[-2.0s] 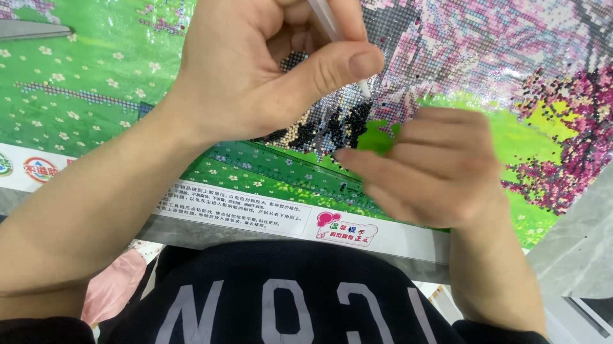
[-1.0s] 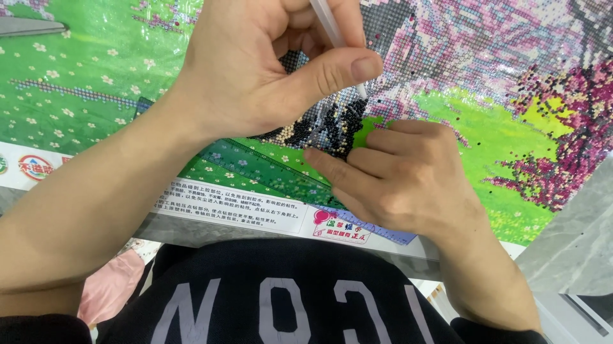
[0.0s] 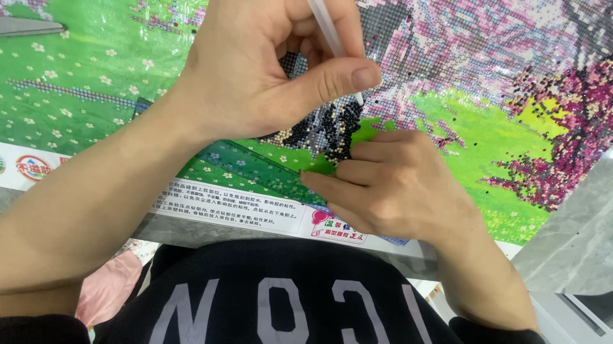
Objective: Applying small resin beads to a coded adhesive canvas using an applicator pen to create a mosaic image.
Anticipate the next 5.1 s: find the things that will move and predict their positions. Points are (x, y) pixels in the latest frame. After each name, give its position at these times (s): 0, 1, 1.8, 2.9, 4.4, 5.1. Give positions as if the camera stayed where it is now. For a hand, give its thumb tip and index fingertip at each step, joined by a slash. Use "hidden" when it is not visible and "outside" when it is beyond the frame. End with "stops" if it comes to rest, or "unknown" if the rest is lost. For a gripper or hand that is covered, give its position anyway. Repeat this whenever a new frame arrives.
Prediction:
translucent white applicator pen: (326, 26) (328, 26) (327, 27) (284, 72) (273, 200) (275, 195)
left hand: (380, 76)/(358, 72) (382, 81)/(358, 70) (380, 85)/(355, 73) (372, 140)/(361, 147) (304, 173)/(319, 179) (302, 164)/(315, 180)
right hand: (316, 186)/(306, 176) (323, 167)/(326, 163) (332, 157)/(328, 154) (335, 173)/(331, 177) (321, 163)/(373, 186) (325, 162)/(357, 181)

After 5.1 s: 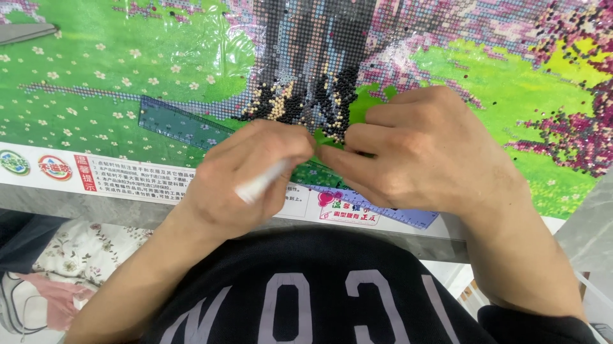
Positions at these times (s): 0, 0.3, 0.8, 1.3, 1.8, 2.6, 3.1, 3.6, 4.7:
translucent white applicator pen: (266, 177) (203, 105) (200, 39) outside (260, 27) (272, 50) (279, 59) (256, 29) (301, 67)
left hand: (293, 143)/(306, 158) (283, 145)/(280, 138) (278, 96)/(278, 85) outside/(329, 6) (316, 44)/(322, 48) (319, 56)/(323, 64) (324, 54)/(323, 70) (320, 63)/(318, 75) (312, 111)/(310, 113)
right hand: (318, 139)/(355, 157) (334, 140)/(365, 163) outside/(518, 13) outside outside outside outside/(440, 3) (449, 10)/(457, 34) (374, 116)/(361, 133)

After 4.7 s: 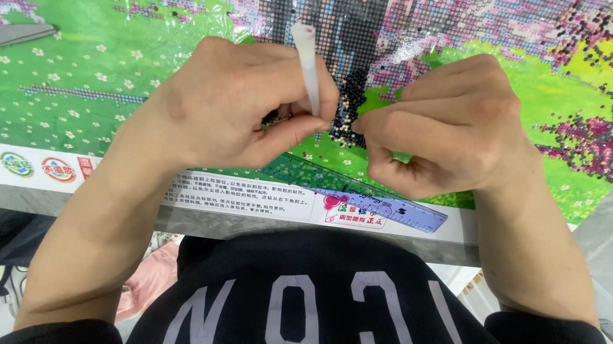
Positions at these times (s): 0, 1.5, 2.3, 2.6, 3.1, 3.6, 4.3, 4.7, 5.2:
translucent white applicator pen: (309, 72) (266, 31) (284, 20) (287, 22) (272, 23) (318, 81) (318, 79) (324, 97) (213, 145)
left hand: (321, 117)/(319, 120) (328, 77)/(316, 80) (331, 50)/(319, 59) (333, 53)/(316, 66) (343, 59)/(325, 70) (345, 128)/(337, 124) (344, 130)/(332, 131) (343, 134)/(332, 133) (332, 157)/(328, 146)
right hand: (386, 122)/(372, 140) (377, 121)/(375, 150) (432, 44)/(406, 80) (455, 16)/(440, 46) (458, 12)/(443, 38) (451, 15)/(451, 31) (449, 11)/(455, 23) (453, 11)/(457, 22) (432, 73)/(409, 108)

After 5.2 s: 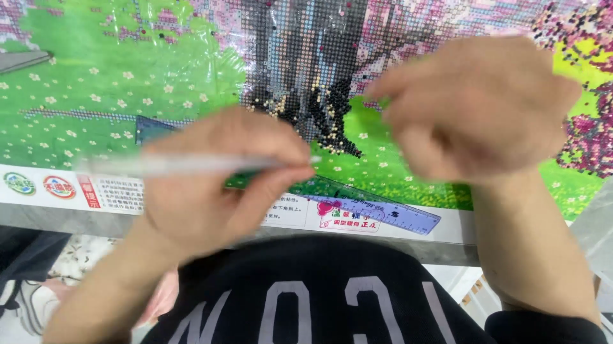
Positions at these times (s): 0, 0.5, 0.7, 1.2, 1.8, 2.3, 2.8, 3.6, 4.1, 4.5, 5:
translucent white applicator pen: (196, 164) (245, 211) (243, 214) (242, 218) (252, 222) (299, 211) (259, 154) (295, 168) (234, 135) (226, 180) (237, 190)
left hand: (313, 170)/(308, 159) (285, 167)/(297, 160) (285, 167)/(295, 161) (285, 164)/(296, 164) (295, 160)/(300, 167) (302, 167)/(316, 164) (291, 137)/(311, 144) (301, 140)/(319, 140) (297, 138)/(300, 134) (283, 163)/(280, 158) (285, 159)/(291, 161)
right hand: (402, 86)/(386, 119) (323, 181)/(352, 184) (323, 175)/(351, 179) (326, 170)/(349, 176) (333, 160)/(360, 183) (338, 154)/(367, 187) (335, 157)/(356, 178) (340, 155)/(362, 181) (341, 151)/(363, 184) (334, 158)/(362, 183) (331, 156)/(360, 182)

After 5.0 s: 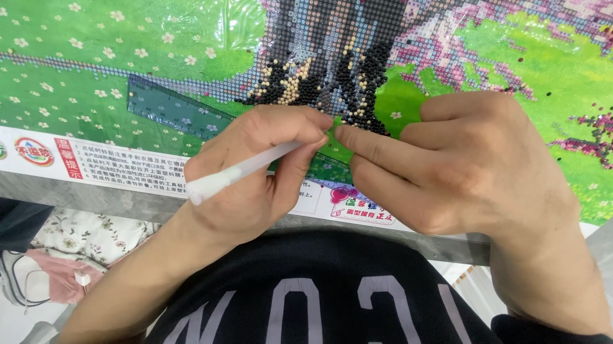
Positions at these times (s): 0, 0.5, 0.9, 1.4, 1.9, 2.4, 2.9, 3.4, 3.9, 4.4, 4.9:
translucent white applicator pen: (251, 166) (269, 160) (263, 114) (198, 83) (233, 132) (248, 125) (256, 124) (247, 145) (157, 136) (103, 152) (220, 205)
transparent blue ruler: (318, 168) (318, 168) (318, 168) (318, 168) (318, 168) (318, 168) (318, 168) (318, 168) (318, 168) (287, 193) (324, 211)
left hand: (311, 133)/(318, 136) (314, 125)/(327, 136) (319, 123)/(324, 123) (307, 127)/(290, 109) (312, 132)/(308, 129) (320, 127)/(315, 126) (323, 128)/(320, 129) (320, 147)/(316, 147) (281, 139)/(272, 130) (223, 146)/(204, 139) (397, 251)/(392, 218)
right hand: (366, 134)/(396, 168) (365, 130)/(396, 170) (370, 134)/(400, 170) (361, 145)/(358, 147) (364, 114)/(361, 139) (371, 110)/(371, 146) (363, 115)/(383, 158) (373, 123)/(367, 156) (364, 126)/(361, 155) (354, 136)/(337, 131) (495, 223)/(514, 130)

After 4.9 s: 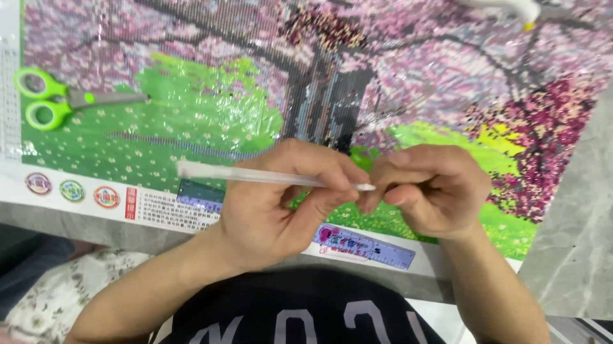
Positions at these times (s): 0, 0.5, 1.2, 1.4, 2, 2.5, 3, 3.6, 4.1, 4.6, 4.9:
translucent white applicator pen: (275, 178) (307, 161) (348, 163) (332, 136) (326, 33) (325, 34) (392, 73) (395, 80) (398, 86) (341, 43) (330, 31)
left hand: (344, 196)/(341, 183) (366, 207)/(355, 189) (366, 212)/(361, 194) (358, 187)/(359, 175) (351, 72)/(360, 66) (341, 61)/(351, 56) (394, 101)/(405, 97) (393, 102)/(405, 101) (388, 107)/(400, 104) (360, 67)/(367, 59) (358, 64)/(363, 58)
right hand: (396, 199)/(394, 156) (398, 244)/(399, 193) (471, 150)/(475, 105) (495, 99)/(524, 43) (499, 57)/(497, 29) (488, 56)/(483, 39) (475, 56)/(461, 47) (464, 58)/(445, 71) (464, 54)/(445, 74) (406, 109)/(399, 100) (389, 119)/(383, 113)

